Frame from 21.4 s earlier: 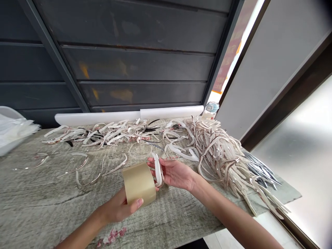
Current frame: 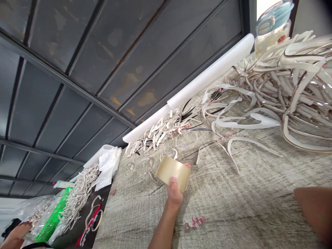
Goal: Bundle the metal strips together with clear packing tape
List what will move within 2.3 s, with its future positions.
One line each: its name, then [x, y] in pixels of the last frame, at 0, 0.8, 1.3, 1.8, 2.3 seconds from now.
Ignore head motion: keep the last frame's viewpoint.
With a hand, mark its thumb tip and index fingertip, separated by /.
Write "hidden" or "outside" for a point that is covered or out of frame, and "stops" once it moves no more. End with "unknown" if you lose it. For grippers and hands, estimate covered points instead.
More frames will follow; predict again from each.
left hand: [175, 175]/[186, 169] [175, 172]/[182, 170] [175, 173]/[182, 165] [175, 174]/[181, 165] [175, 173]/[176, 159]

